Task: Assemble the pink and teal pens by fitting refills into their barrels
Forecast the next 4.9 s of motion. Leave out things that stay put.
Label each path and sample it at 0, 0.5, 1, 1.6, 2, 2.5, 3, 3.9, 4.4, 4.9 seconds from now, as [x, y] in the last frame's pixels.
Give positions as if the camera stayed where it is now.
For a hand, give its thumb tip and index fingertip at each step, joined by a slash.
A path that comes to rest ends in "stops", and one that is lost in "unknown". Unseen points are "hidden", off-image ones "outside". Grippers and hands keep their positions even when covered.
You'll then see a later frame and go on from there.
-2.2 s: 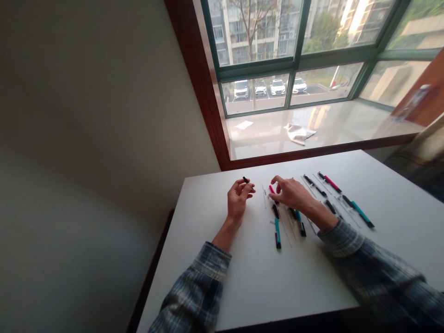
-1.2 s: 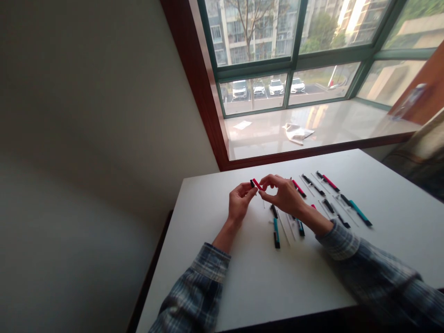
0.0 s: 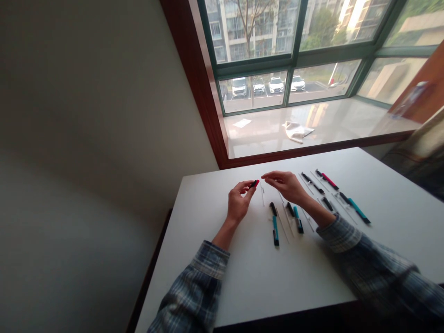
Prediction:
pink pen barrel: [256, 184] [258, 186] [247, 179] [224, 176] [218, 174] [238, 182] [238, 184] [239, 185] stops
black grip section of pink pen: [253, 184] [255, 187] [245, 180] [222, 177] [216, 176] [235, 181] [235, 181] [237, 181] stops
thin pen refill: [262, 195] [262, 195] [262, 195] [258, 200] [238, 193] [236, 160] [238, 168] [239, 170] [242, 172] [242, 174]
small pen spring: [264, 191] [264, 191] [264, 191] [264, 191] [264, 191] [264, 191] [264, 191] [251, 178] [247, 160] [245, 166]
left hand: [257, 187]/[256, 182] [259, 188]/[259, 185] [248, 183]/[246, 179] [226, 179]/[224, 176] [220, 178]/[220, 175] [240, 183]/[240, 179] [240, 182]/[239, 179] [242, 184]/[241, 179] [245, 186]/[243, 181] [245, 186]/[244, 181]
right hand: [266, 180]/[261, 179] [263, 183]/[263, 182] [262, 189]/[265, 192] [264, 198]/[267, 200] [254, 191]/[253, 193] [238, 170]/[240, 169] [240, 180]/[242, 178] [253, 181]/[252, 181] [248, 159]/[248, 153] [245, 166]/[244, 160]

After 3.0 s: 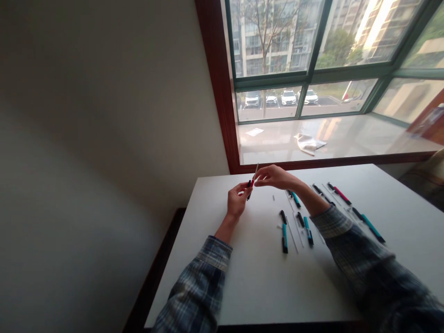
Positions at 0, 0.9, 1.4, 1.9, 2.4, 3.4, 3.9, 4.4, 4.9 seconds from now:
black grip section of pink pen: [248, 185] [250, 185] [252, 187] [253, 187] [251, 183] [262, 165] [259, 170] [255, 180] [256, 180]
small pen spring: [273, 197] [264, 183] [262, 166] [260, 171] hidden hidden hidden hidden hidden
right hand: [254, 184]/[255, 182] [265, 186]/[264, 186] [263, 165]/[264, 159] [260, 171]/[259, 166] [251, 181]/[253, 178] [263, 166]/[259, 163] [260, 172]/[256, 170] [257, 179]/[256, 178] [259, 177]/[261, 178]

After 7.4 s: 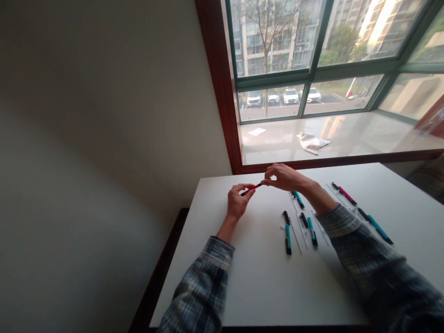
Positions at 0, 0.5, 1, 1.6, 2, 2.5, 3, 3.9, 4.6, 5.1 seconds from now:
pink pen barrel: [251, 190] [249, 195] [238, 180] [230, 194] stops
black grip section of pink pen: [259, 185] [259, 197] [245, 189] [229, 207] [225, 209] [229, 205] stops
black grip section of teal pen: [293, 194] [293, 194] [293, 194] [293, 194] [293, 194] [276, 194] [266, 193] [269, 194] stops
left hand: [255, 190]/[255, 187] [248, 186]/[246, 178] [243, 183]/[237, 178] [231, 197]/[229, 193] [228, 197]/[227, 192] [271, 197]/[267, 189] [267, 198]/[265, 194] [268, 198]/[270, 196] [269, 199]/[271, 198] [271, 200]/[273, 198]
right hand: [261, 183]/[267, 186] [258, 200]/[267, 204] [242, 196]/[250, 203] [299, 194]/[290, 176] [296, 197]/[286, 181] [277, 202]/[269, 184] [295, 179]/[293, 181] [282, 193]/[278, 189] [280, 196]/[279, 195] [280, 197]/[281, 198]

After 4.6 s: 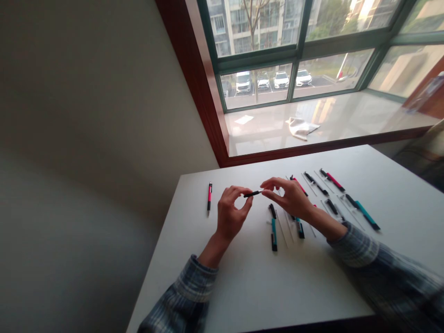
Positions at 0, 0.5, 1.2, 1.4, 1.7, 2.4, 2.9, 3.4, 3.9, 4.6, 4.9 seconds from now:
teal pen barrel: [286, 189] [286, 189] [286, 189] [286, 189] [286, 189] [258, 200] [249, 193] [253, 197] [258, 197] stops
black grip section of teal pen: [251, 194] [252, 194] [252, 197] [250, 192] [246, 190] [248, 187] [244, 188] [250, 192] [256, 195] [258, 197] [258, 198]
left hand: [251, 197]/[253, 196] [253, 198]/[254, 196] [258, 199]/[257, 196] [255, 194]/[256, 191] [255, 195]/[251, 186] [256, 195]/[255, 187] [251, 194]/[247, 187] [256, 196]/[254, 190] [260, 200]/[260, 194] [262, 202]/[263, 196] [262, 202]/[264, 197]
right hand: [262, 193]/[262, 191] [262, 194]/[264, 195] [258, 201]/[260, 206] [270, 198]/[264, 187] [289, 198]/[278, 175] [261, 215]/[248, 183] [281, 185]/[279, 181] [278, 181]/[278, 180] [269, 186]/[262, 183] [264, 199]/[263, 195] [266, 195]/[267, 194]

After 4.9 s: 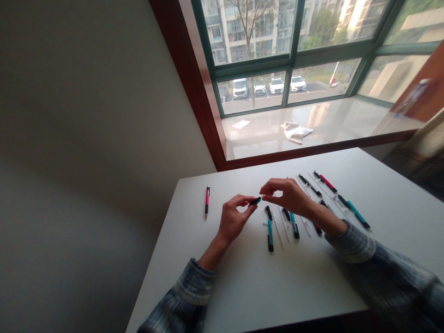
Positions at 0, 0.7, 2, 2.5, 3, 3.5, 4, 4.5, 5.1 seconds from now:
teal pen barrel: [255, 203] [254, 200] [255, 200] [245, 195] [249, 200] [253, 205] [254, 204] stops
black grip section of teal pen: [255, 201] [252, 198] [253, 199] [242, 192] [247, 194] [252, 201] [253, 200] [253, 200] [257, 198]
thin pen refill: hidden [276, 197] [266, 183] [238, 184] [254, 184] [262, 192] [261, 193] [261, 194] [256, 191]
left hand: [258, 205]/[260, 199] [256, 203]/[256, 198] [258, 203]/[258, 198] [250, 197]/[246, 191] [253, 198]/[251, 193] [258, 207]/[258, 201] [258, 206]/[258, 202] [257, 205]/[258, 201] [261, 207]/[260, 200]
right hand: [262, 198]/[262, 197] [274, 197]/[279, 198] [259, 196]/[259, 197] [276, 184]/[276, 184] [273, 188]/[271, 190] [270, 181]/[270, 179] [266, 188]/[265, 187] [266, 188]/[265, 186] [259, 197]/[259, 195]

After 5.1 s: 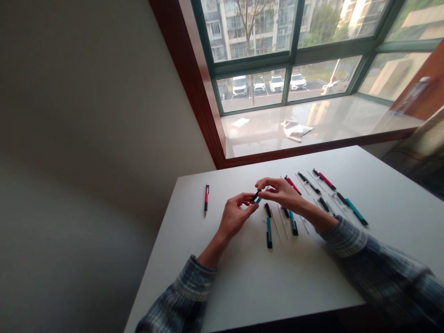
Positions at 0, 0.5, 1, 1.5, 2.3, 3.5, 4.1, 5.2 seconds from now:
teal pen barrel: [256, 201] [237, 196] [238, 195] [244, 197] [245, 198] [247, 199] [246, 199] [239, 203]
black grip section of teal pen: [256, 195] [270, 183] [267, 183] [259, 191] [257, 194] [257, 196] [258, 195] [255, 203]
left hand: [260, 204]/[259, 197] [241, 196]/[245, 192] [240, 197]/[245, 194] [247, 200]/[251, 196] [249, 200]/[253, 197] [251, 201]/[255, 198] [250, 200]/[253, 198] [235, 194]/[238, 188]
right hand: [258, 194]/[259, 192] [269, 178]/[264, 179] [267, 187]/[264, 183] [262, 195]/[260, 187] [262, 192]/[262, 193] [261, 195]/[264, 197] [259, 197]/[261, 195] [254, 207]/[253, 206]

